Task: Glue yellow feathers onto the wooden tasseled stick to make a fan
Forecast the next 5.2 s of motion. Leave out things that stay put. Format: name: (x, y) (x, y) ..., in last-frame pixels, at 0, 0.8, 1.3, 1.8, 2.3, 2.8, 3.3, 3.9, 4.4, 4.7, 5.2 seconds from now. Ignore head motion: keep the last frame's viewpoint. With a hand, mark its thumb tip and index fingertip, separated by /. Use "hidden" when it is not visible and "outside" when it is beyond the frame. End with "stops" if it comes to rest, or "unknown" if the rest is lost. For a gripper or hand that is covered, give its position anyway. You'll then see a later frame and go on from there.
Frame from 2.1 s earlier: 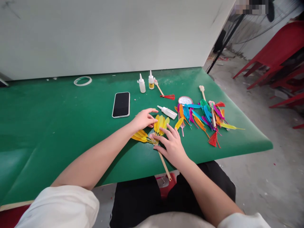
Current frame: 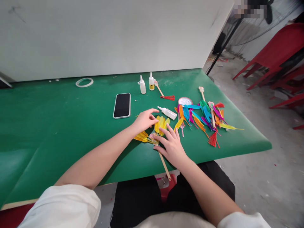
wooden tasseled stick with yellow feathers: (156, 142) (156, 142) (156, 142) (156, 141) (156, 142) (156, 142) (155, 142) (156, 141) (150, 136) (151, 148) (155, 153)
left hand: (159, 121)/(160, 112) (158, 116)/(158, 111) (157, 119)/(158, 111) (159, 122)/(158, 112) (159, 122)/(160, 112) (161, 120)/(161, 113) (163, 118)/(162, 108) (146, 117)/(146, 110) (153, 141)/(156, 141) (144, 150)/(147, 139) (148, 146)/(154, 147)
right hand: (155, 146)/(153, 137) (155, 146)/(153, 137) (155, 146)/(153, 137) (155, 146)/(153, 136) (155, 146)/(153, 136) (155, 147)/(153, 137) (155, 147)/(153, 137) (155, 149)/(163, 152) (151, 147)/(154, 151) (164, 144)/(162, 145) (193, 128)/(186, 140)

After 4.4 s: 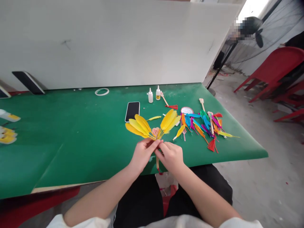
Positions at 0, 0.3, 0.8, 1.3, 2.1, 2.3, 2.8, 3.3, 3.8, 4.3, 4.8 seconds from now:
wooden tasseled stick with yellow feathers: (157, 137) (158, 145) (161, 149) (158, 145) (161, 130) (159, 130) stops
left hand: (160, 140)/(161, 141) (153, 146)/(156, 137) (155, 145)/(161, 144) (156, 143)/(159, 138) (168, 127)/(167, 128) (165, 127)/(164, 129) (164, 128)/(163, 130) (164, 129)/(163, 134) (163, 126)/(165, 129) (166, 130)/(164, 129) (166, 130)/(164, 130)
right hand: (157, 147)/(160, 151) (169, 143)/(167, 145) (192, 130)/(187, 140) (194, 128)/(189, 137) (178, 119)/(177, 120) (176, 120)/(175, 121) (175, 119)/(174, 121) (174, 119)/(173, 122) (176, 118)/(174, 121) (176, 118)/(174, 121) (177, 117)/(177, 121)

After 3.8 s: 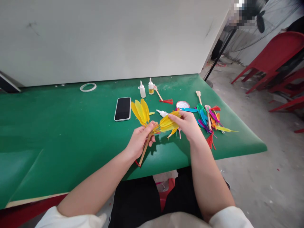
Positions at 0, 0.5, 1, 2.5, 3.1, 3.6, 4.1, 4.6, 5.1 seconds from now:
wooden tasseled stick with yellow feathers: (152, 131) (152, 131) (152, 131) (147, 128) (155, 126) (152, 137) stops
white glue bottle with yellow label: (164, 114) (164, 114) (164, 114) (164, 114) (164, 114) (164, 114) (167, 115) (171, 113) (197, 123)
yellow feather: (151, 113) (151, 113) (151, 113) (151, 113) (151, 113) (149, 114) (148, 103) (152, 105) (153, 106)
left hand: (155, 124)/(158, 127) (158, 129)/(157, 127) (158, 128)/(157, 129) (152, 123)/(152, 123) (119, 116)/(117, 110) (147, 117)/(145, 116) (148, 107)/(147, 105) (154, 109)/(151, 109) (156, 110)/(154, 110)
right hand: (169, 115)/(168, 118) (169, 115)/(168, 118) (171, 113)/(171, 117) (170, 119)/(174, 118) (154, 140)/(160, 139) (153, 149)/(157, 148) (168, 116)/(169, 112) (171, 117)/(174, 114) (196, 126)/(198, 124)

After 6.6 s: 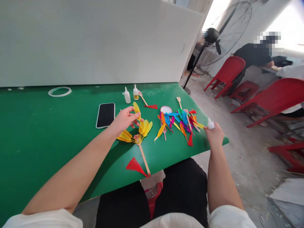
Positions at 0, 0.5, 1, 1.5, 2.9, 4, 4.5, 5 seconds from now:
white glue bottle with yellow label: (210, 125) (195, 124) (177, 121) (158, 113) (159, 127) (172, 113) (174, 114) (171, 124)
yellow feather: (137, 110) (135, 112) (121, 123) (133, 144) (131, 116) hidden (131, 115) (131, 115)
yellow feather: (200, 125) (179, 121) (158, 129) (158, 129) hidden (130, 113) (149, 140) (151, 138)
left hand: (143, 114)/(140, 114) (139, 113)/(137, 115) (125, 121)/(122, 122) (130, 145)/(136, 141) (130, 117)/(131, 110) (136, 115)/(135, 115) (148, 145)/(153, 145) (147, 148)/(155, 148)
right hand: (206, 127)/(209, 126) (185, 125)/(188, 124) (168, 122)/(173, 122) (161, 110)/(162, 109) (158, 132)/(159, 125) (165, 117)/(170, 116) (177, 112)/(176, 110) (168, 121)/(172, 122)

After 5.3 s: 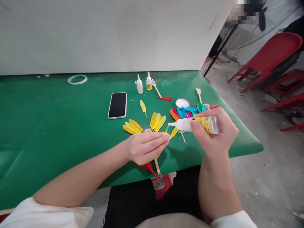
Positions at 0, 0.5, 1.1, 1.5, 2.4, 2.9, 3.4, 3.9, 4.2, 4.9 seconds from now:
white glue bottle with yellow label: (197, 125) (194, 127) (197, 113) (185, 108) (171, 113) stops
yellow feather: (164, 134) (164, 134) (166, 137) (131, 112) (139, 123) stops
left hand: (159, 147)/(169, 148) (160, 147)/(170, 149) (161, 151)/(168, 152) (128, 110)/(133, 109) (140, 119)/(138, 109) (140, 119)/(138, 109) (130, 112)/(131, 107) (137, 118)/(134, 108) (136, 118)/(134, 109) (138, 119)/(135, 109)
right hand: (190, 121)/(196, 121) (187, 122)/(193, 122) (198, 107)/(200, 110) (179, 108)/(181, 104) (171, 114)/(185, 98) (151, 137)/(146, 133) stops

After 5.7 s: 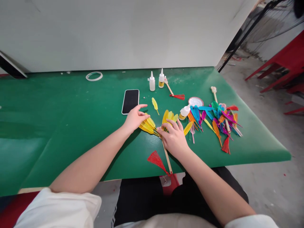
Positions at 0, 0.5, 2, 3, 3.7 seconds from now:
orange feather: (191, 117) (191, 117) (205, 106) (153, 118) (154, 119)
right hand: (162, 133)/(157, 130) (162, 134)/(157, 130) (203, 113)/(198, 118) (170, 127)/(162, 126) (166, 133)/(159, 133)

